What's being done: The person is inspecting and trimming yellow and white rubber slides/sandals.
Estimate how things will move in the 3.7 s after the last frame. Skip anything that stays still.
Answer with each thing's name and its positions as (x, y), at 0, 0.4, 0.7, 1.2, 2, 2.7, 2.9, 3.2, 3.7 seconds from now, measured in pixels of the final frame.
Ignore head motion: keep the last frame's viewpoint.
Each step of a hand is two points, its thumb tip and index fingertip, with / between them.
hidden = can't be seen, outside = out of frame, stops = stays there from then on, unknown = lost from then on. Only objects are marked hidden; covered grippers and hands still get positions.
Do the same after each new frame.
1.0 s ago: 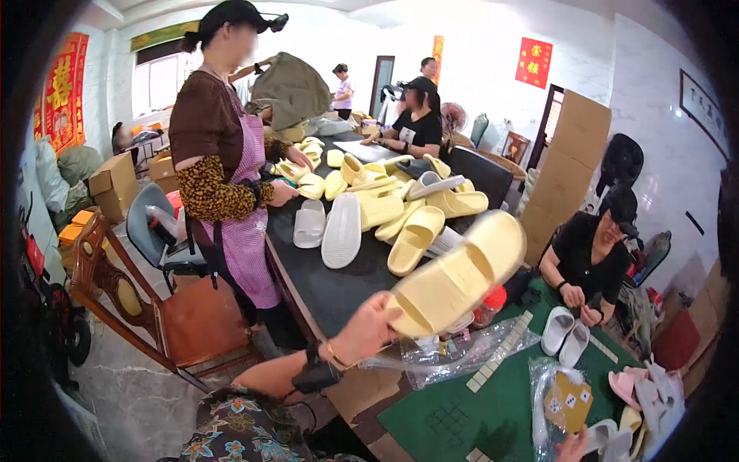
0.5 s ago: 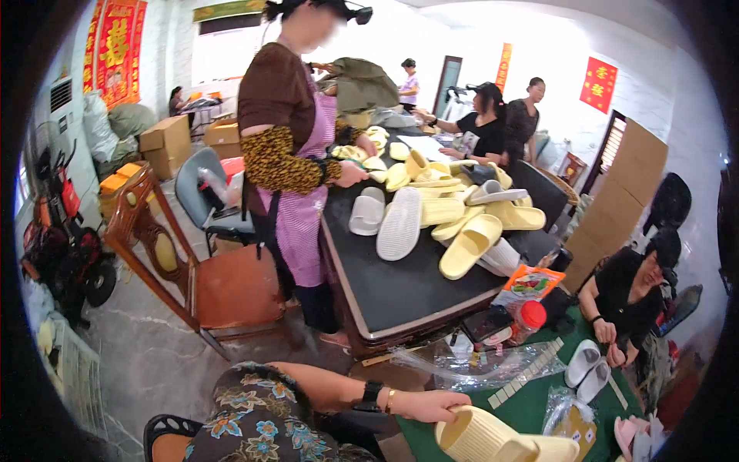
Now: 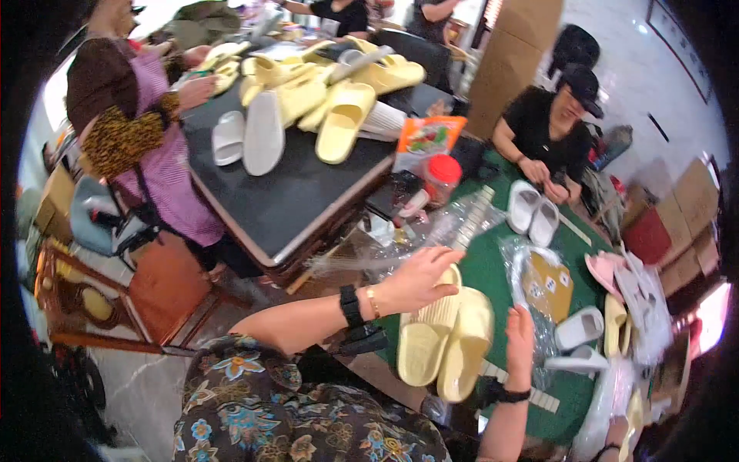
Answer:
yellow rubber slide: (427, 327) (419, 320) stops
yellow rubber slide: (465, 344) (454, 338) stops
thin clear plastic tie: hidden hidden hidden (361, 236) (328, 161) (446, 326) (445, 332) (415, 373) (404, 356)
left hand: (450, 289)/(456, 255) (410, 333)/(415, 301) (381, 273)/(378, 270) (353, 239)/(349, 242) (325, 172)/(325, 171) (427, 334)/(432, 326) (414, 335)/(427, 323) (398, 365)/(408, 361) (391, 346)/(404, 338)
right hand: (514, 321)/(517, 311) (461, 357)/(477, 339) (466, 357)/(475, 344) (470, 353)/(477, 342) (489, 348)/(495, 335) (465, 349)/(460, 348) (471, 356)/(466, 356) (431, 381)/(429, 381) (412, 387)/(412, 385)

